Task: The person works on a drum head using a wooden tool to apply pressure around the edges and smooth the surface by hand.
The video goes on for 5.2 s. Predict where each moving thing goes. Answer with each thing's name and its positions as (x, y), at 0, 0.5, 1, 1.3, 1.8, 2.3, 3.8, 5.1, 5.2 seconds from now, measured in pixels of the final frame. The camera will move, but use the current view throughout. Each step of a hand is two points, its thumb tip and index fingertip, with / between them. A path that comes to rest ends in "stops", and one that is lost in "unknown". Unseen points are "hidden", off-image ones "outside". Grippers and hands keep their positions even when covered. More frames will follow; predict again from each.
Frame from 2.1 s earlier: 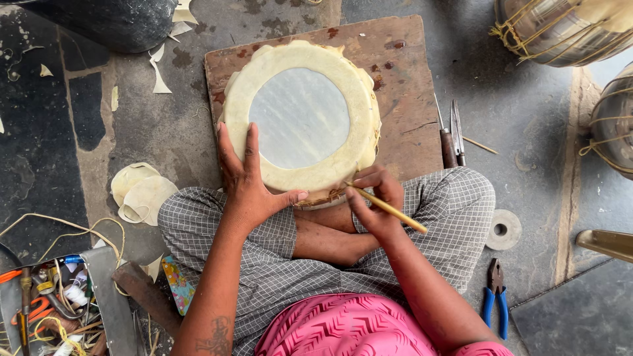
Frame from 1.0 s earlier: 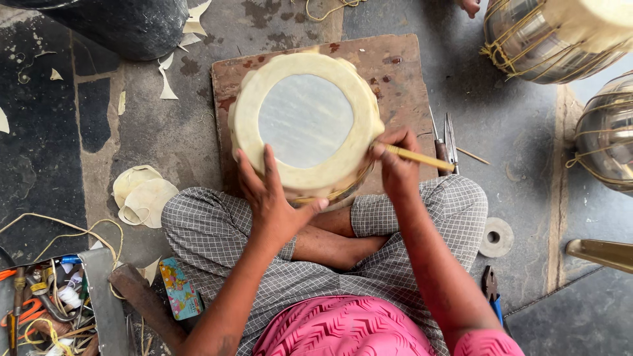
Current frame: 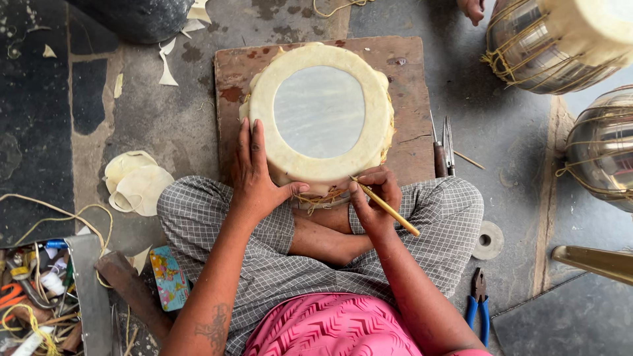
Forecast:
thin pen-like wooden tool: (386, 207) (384, 207) (386, 205) (410, 189) (412, 187) (413, 183) (396, 208) (457, 190) (452, 183)
left hand: (309, 193)/(256, 122) (311, 193)/(258, 121) (311, 192)/(257, 120) (312, 192)/(259, 119) (312, 191)/(260, 119) (311, 190)/(259, 119) (321, 193)/(266, 147) (192, 170)/(181, 160) (240, 153)/(221, 134)
right hand: (351, 184)/(363, 182) (351, 182)/(362, 182) (350, 183)/(362, 183) (378, 168)/(389, 167) (379, 166)/(388, 165) (377, 165)/(388, 166) (356, 189)/(367, 185) (429, 158)/(430, 150) (428, 155)/(427, 144)

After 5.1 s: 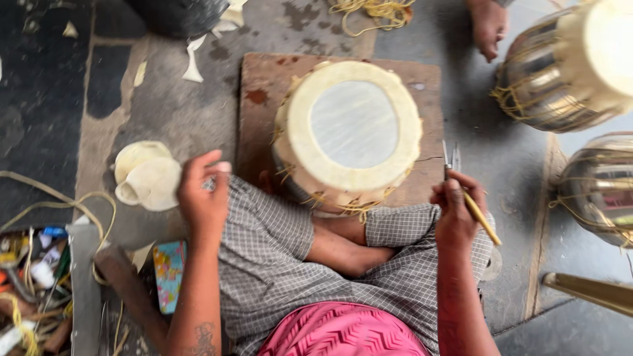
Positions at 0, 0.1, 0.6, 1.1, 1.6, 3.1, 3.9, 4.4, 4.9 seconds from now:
metal drum with blue-grey centered hide head: (348, 136) (348, 136) (352, 148) (324, 119) (180, 86) hidden (160, 87) stops
metal drum with pale-centered scalloped hide head: (569, 64) (569, 64) (569, 64) (569, 64) (569, 64) outside (487, 106) (450, 107) (430, 104)
thin pen-like wooden tool: (477, 214) (471, 207) (427, 197) (411, 160) (287, 109) (526, 187) (422, 174) (428, 182) (456, 221)
left hand: (226, 167)/(216, 157) (275, 157)/(258, 137) (317, 156)/(277, 125) (277, 144)/(240, 110) (139, 114)/(107, 83) (602, 51)/(581, 28) (377, 138)/(344, 103) (344, 118)/(313, 93) (358, 160)/(344, 134)
right hand: (452, 181)/(453, 174) (451, 178)/(449, 168) (415, 182)/(414, 172) (393, 147)/(393, 133) (273, 102)/(273, 93) (544, 176)/(533, 169) (418, 160)/(405, 151) (424, 166)/(406, 169) (440, 199)/(433, 186)

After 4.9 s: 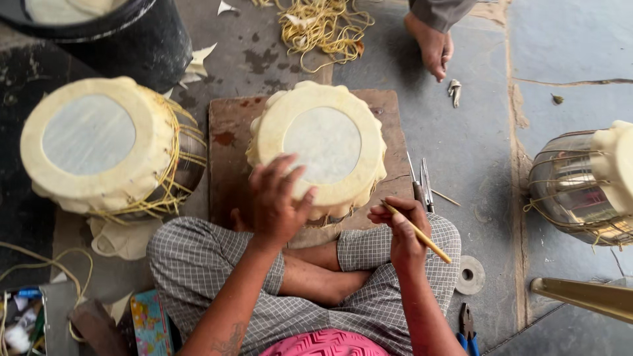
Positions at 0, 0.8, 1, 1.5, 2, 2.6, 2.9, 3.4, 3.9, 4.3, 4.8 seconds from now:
metal drum with pale-centered scalloped hide head: (318, 151) (311, 155) (310, 152) (309, 149) (312, 138) (323, 182) (320, 181) (332, 195) (328, 187) (337, 178) (342, 141)
thin pen-like wooden tool: (416, 232) (370, 235) (373, 233) (421, 176) (381, 177) hidden hidden hidden hidden hidden hidden
left hand: (313, 188)/(296, 166) (317, 195)/(295, 164) (316, 195)/(294, 164) (298, 182)/(289, 148) (261, 117)/(254, 87) (340, 159)/(340, 118) (331, 150)/(292, 113) (314, 178)/(323, 134) (317, 189)/(335, 155) (282, 221)/(338, 175) (245, 232)/(338, 174)
right hand: (398, 214)/(391, 202) (343, 214)/(353, 212) (343, 214)/(351, 214) (391, 164)/(394, 165) (377, 197)/(390, 188) (399, 168)/(395, 153) (358, 169)/(371, 132) (359, 190)/(360, 135) (363, 201)/(351, 151) (386, 233)/(338, 180) (407, 235)/(333, 184)

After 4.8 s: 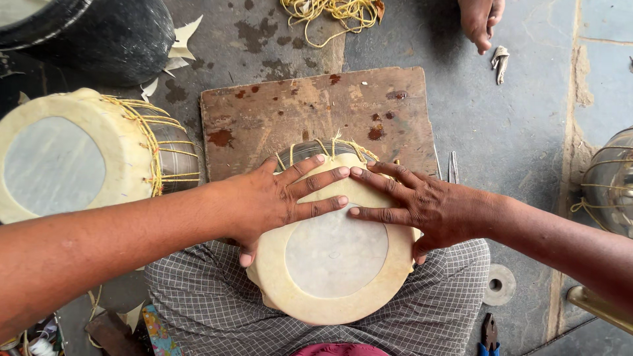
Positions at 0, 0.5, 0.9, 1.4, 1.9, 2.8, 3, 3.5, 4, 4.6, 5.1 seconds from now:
metal drum with pale-centered scalloped hide head: (333, 235) (329, 227) (317, 212) (321, 203) (326, 209) (317, 201) (317, 200) (318, 200) (317, 197) (315, 197) (317, 183)
thin pen-like wooden tool: hidden hidden (403, 186) (403, 186) (403, 186) (403, 186) (403, 186) (485, 224) (368, 319) (366, 314) (434, 168)
left hand: (235, 268)/(343, 200) (231, 270)/(335, 193) (215, 236)/(315, 173) (248, 212)/(240, 182) (260, 225)/(250, 204) (323, 265)/(267, 220) (324, 264)/(267, 217) (322, 269)/(266, 221) (323, 270)/(266, 221) (322, 268)/(265, 222) (293, 243)/(251, 175)
right hand: (422, 272)/(337, 214) (420, 260)/(332, 203) (413, 239)/(335, 162) (405, 210)/(423, 176) (411, 209)/(422, 187) (381, 233)/(410, 193) (406, 182)/(417, 177) (438, 207)/(448, 210) (331, 282)/(341, 283) (328, 278)/(339, 281) (411, 177)/(420, 173)

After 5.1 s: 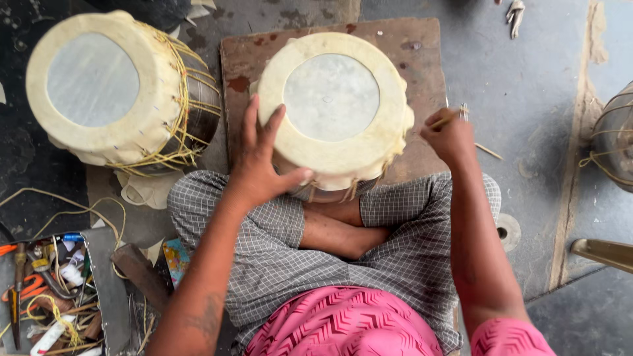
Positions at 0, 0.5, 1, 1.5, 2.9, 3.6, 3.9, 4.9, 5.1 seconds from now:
metal drum with pale-centered scalloped hide head: (333, 113) (328, 120) (336, 124) (339, 123) (332, 107) (331, 102) (331, 100) (328, 106) (329, 105)
thin pen-like wooden tool: (445, 120) (416, 142) hidden hidden hidden (384, 129) (406, 120) (378, 208) (379, 210)
left hand: (309, 172)/(273, 101) (282, 98)/(286, 55) (279, 143)/(255, 119) (286, 149)/(259, 127) (340, 182)/(288, 110) unknown
right hand: (422, 132)/(431, 128) (414, 165)/(429, 144) (391, 138)/(420, 107) (397, 134)/(421, 108) (340, 182)/(384, 116) (387, 144)/(397, 136) (396, 140)/(402, 135) (346, 187)/(354, 181) (345, 187)/(354, 184)

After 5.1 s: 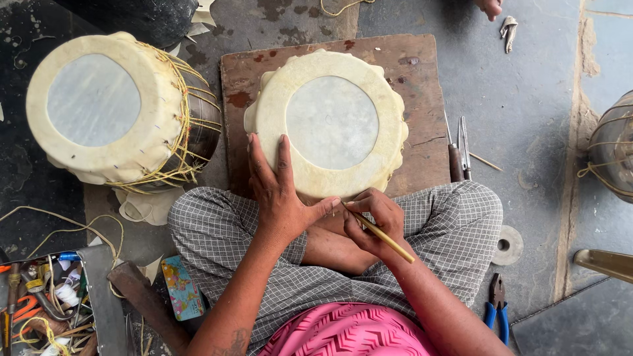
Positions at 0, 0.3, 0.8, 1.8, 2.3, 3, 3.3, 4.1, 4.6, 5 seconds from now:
thin pen-like wooden tool: (381, 234) (382, 229) (422, 200) (400, 209) (400, 208) (421, 187) (421, 185) (426, 182) (393, 212) (390, 210)
left hand: (339, 204)/(282, 137) (338, 203)/(282, 136) (307, 196)/(273, 111) (305, 200)/(274, 111) (304, 200)/(274, 110) (304, 198)/(274, 109) (304, 199)/(275, 109) (307, 195)/(274, 108) (324, 194)/(278, 117) (323, 194)/(278, 118)
right hand: (345, 209)/(354, 206) (345, 207)/(354, 205) (382, 182)/(392, 177) (363, 187)/(373, 185) (361, 185)/(371, 185) (382, 167)/(392, 166) (381, 168)/(392, 167) (385, 165)/(395, 165) (356, 187)/(368, 186) (354, 187)/(365, 187)

